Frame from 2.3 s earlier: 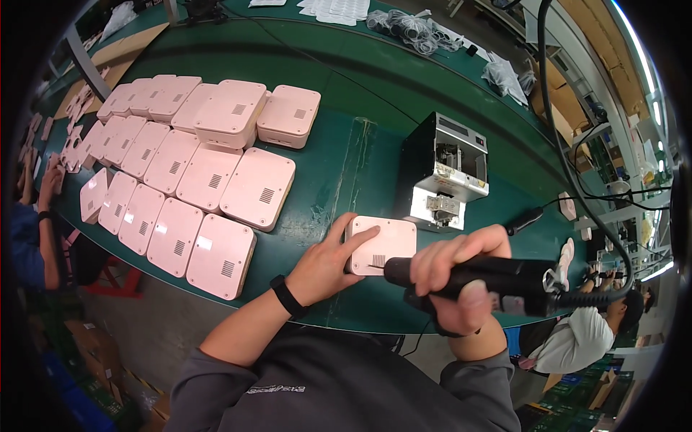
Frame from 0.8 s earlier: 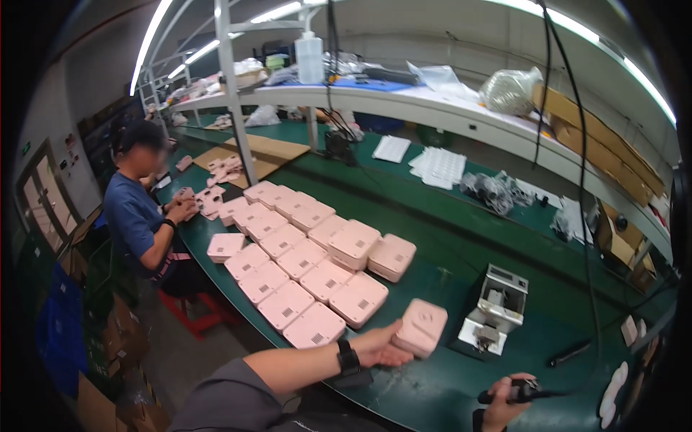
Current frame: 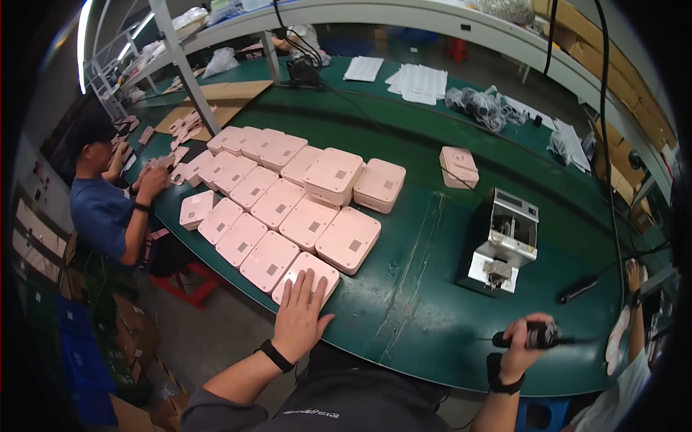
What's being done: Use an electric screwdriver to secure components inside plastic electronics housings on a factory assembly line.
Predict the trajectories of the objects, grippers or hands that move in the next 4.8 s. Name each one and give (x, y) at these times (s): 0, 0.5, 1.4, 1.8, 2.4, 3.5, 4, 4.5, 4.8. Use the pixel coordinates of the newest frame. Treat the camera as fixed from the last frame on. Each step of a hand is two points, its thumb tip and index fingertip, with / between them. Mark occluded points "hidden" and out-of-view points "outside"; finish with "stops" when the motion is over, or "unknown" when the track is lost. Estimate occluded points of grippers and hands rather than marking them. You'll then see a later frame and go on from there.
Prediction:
black electric screwdriver: (528, 337) (534, 303) (539, 298) (533, 300) (553, 266) (558, 275) (538, 280) (518, 280) (552, 283)
pink plastic housing: (307, 281) (406, 320) (445, 315) (444, 313) (461, 312) (465, 313) (471, 315) (470, 316) (458, 312)
left hand: (330, 312)/(324, 281) (391, 348)/(420, 338) (419, 338)/(447, 300) (420, 337)/(447, 298) (437, 336)/(463, 297) (439, 337)/(467, 298) (447, 338)/(476, 300) (451, 338)/(476, 303) (435, 335)/(461, 296)
right hand: (522, 321)/(530, 318) (526, 287)/(530, 284) (538, 284)/(539, 278) (526, 284)/(530, 281) (553, 249)/(551, 246) (558, 254)/(556, 252) (536, 263)/(535, 257) (509, 265)/(512, 260) (552, 262)/(552, 256)

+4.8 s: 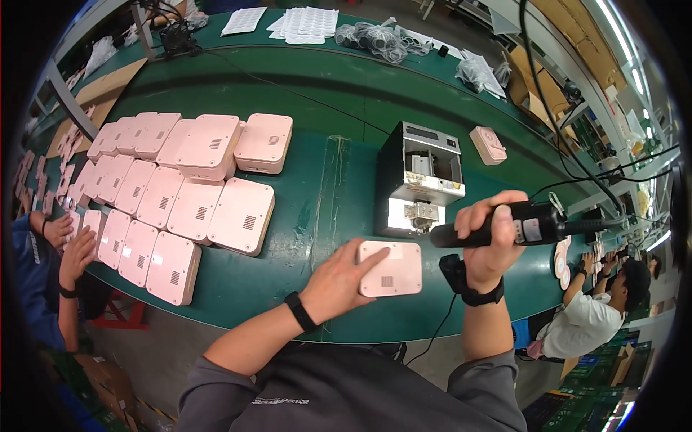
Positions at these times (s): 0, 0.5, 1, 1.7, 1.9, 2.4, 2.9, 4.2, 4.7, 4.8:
black electric screwdriver: (500, 228) (495, 254) (479, 269) (489, 234) (475, 274) (455, 283) (501, 216) (479, 234) (419, 283) (414, 290)
pink plastic housing: (389, 269) (383, 260) (383, 259) (376, 261) (374, 259) (372, 260) (375, 264) (369, 261) (364, 261) (363, 260)
left hand: (372, 296)/(389, 250) (356, 289)/(372, 240) stops
right hand: (496, 205)/(493, 197) (493, 234)/(489, 225) (468, 261)/(469, 250) (491, 214)/(485, 206) (476, 265)/(469, 247) (442, 285)/(443, 261) (505, 193)/(498, 187) (485, 212)/(474, 206) (399, 290)/(405, 258) (387, 297)/(400, 264)

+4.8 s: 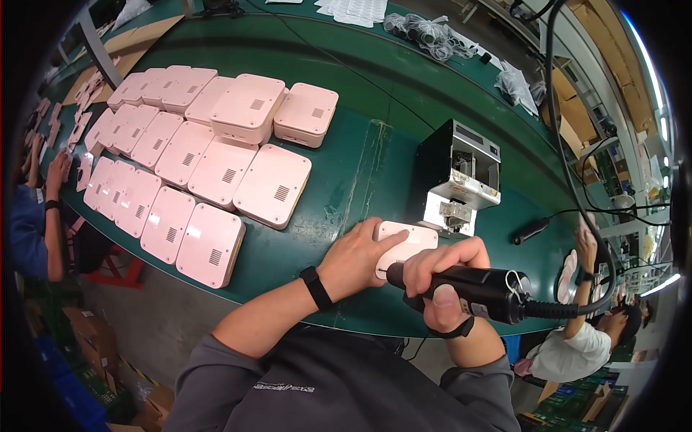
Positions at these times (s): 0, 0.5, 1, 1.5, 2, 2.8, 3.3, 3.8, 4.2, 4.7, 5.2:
black electric screwdriver: (458, 286) (466, 272) (492, 286) (492, 299) (498, 290) (534, 217) (510, 243) (523, 237) (530, 220) (509, 227) (535, 238)
pink plastic housing: (407, 249) (402, 254) (396, 295) (541, 157) stops
pink plastic housing: (272, 185) (272, 185) (272, 185) (272, 185) (292, 193) (402, 264) (403, 263) (405, 262) (421, 262) stops
left hand: (382, 276)/(405, 233) (381, 276)/(401, 231) (338, 267)/(354, 281) (379, 184)/(375, 174) (303, 235)/(303, 190) (375, 290)/(404, 246) (377, 287)/(403, 243) (379, 287)/(406, 243) (393, 288)/(423, 245) stops
right hand: (435, 290)/(445, 258) (450, 277)/(456, 247) (493, 273)/(501, 263) (499, 291)/(503, 282) (508, 280)/(507, 270) (540, 196)/(537, 195) (506, 222)/(504, 221) (522, 214)/(519, 213) (535, 199)/(531, 196) (505, 206)/(501, 207) (539, 217)/(533, 213)

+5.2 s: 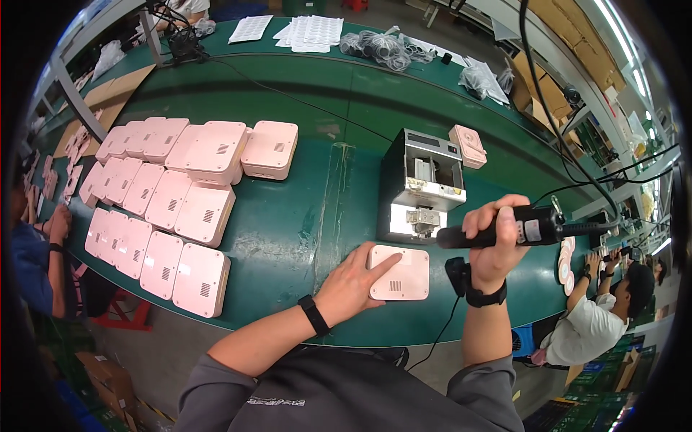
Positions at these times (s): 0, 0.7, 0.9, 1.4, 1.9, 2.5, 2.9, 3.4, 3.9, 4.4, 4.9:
black electric screwdriver: (502, 229) (461, 234) (447, 234) (494, 229) (490, 252) (471, 270) (501, 227) (504, 214) (466, 279) (444, 293) (469, 269)
pink plastic housing: (398, 272) (405, 274) (404, 274) (386, 274) (370, 265) stops
left hand: (380, 301)/(399, 254) (387, 300)/(408, 256) (389, 299)/(408, 258) (368, 303)/(386, 257) (354, 295)/(367, 246) (354, 292)/(368, 244) (356, 295)/(368, 247) (354, 293)/(368, 246) (358, 292)/(368, 246) stops
right hand: (502, 207)/(496, 204) (449, 217)/(450, 208) (431, 219)/(436, 214) (492, 205)/(490, 200) (487, 231)/(484, 224) (459, 260)/(462, 252) (497, 205)/(497, 199) (507, 190)/(502, 189) (472, 273)/(466, 253) (438, 298)/(443, 273) (466, 264)/(465, 248)

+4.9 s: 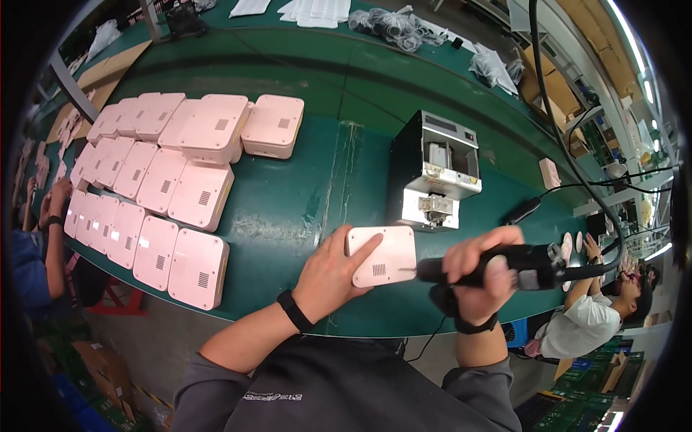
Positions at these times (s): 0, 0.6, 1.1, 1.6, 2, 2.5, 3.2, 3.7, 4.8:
black electric screwdriver: (492, 268) (510, 257) (457, 294) (448, 283) (512, 272) (490, 270) (497, 263) (521, 259) (504, 239)
pink plastic housing: (382, 255) (405, 254) (404, 252) (403, 251) (336, 279) (412, 116) stops
pink plastic housing: (198, 269) (198, 269) (198, 269) (198, 269) (198, 269) (198, 269) (231, 271) (394, 278) hidden
left hand: (366, 283)/(381, 235) (384, 280)/(404, 233) (387, 278)/(406, 232) (391, 278)/(406, 233) (321, 280)/(331, 270) (332, 188)/(321, 169) (246, 303)/(231, 261) (368, 309)/(399, 267) unknown
right hand: (491, 264)/(488, 244) (516, 240)/(506, 225) (434, 307)/(445, 269) (429, 280)/(437, 254) (521, 255)/(518, 247) (486, 255)/(490, 250) (493, 249)/(494, 243) (518, 238)/(517, 231) (499, 223)/(495, 223)

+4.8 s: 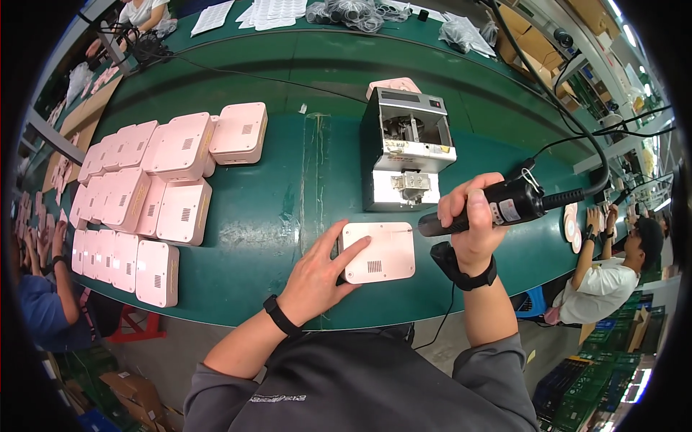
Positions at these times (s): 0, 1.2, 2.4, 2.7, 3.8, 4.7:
black electric screwdriver: (483, 210) (469, 189) (481, 202) (452, 200) (485, 181) (471, 234)
pink plastic housing: hidden hidden (399, 243) (396, 244) (362, 240) hidden
right hand: (473, 193)/(471, 193) (463, 167)/(456, 162) (475, 178)/(467, 167) (437, 187)/(438, 171) (479, 155)/(473, 151) (457, 221)/(457, 211)

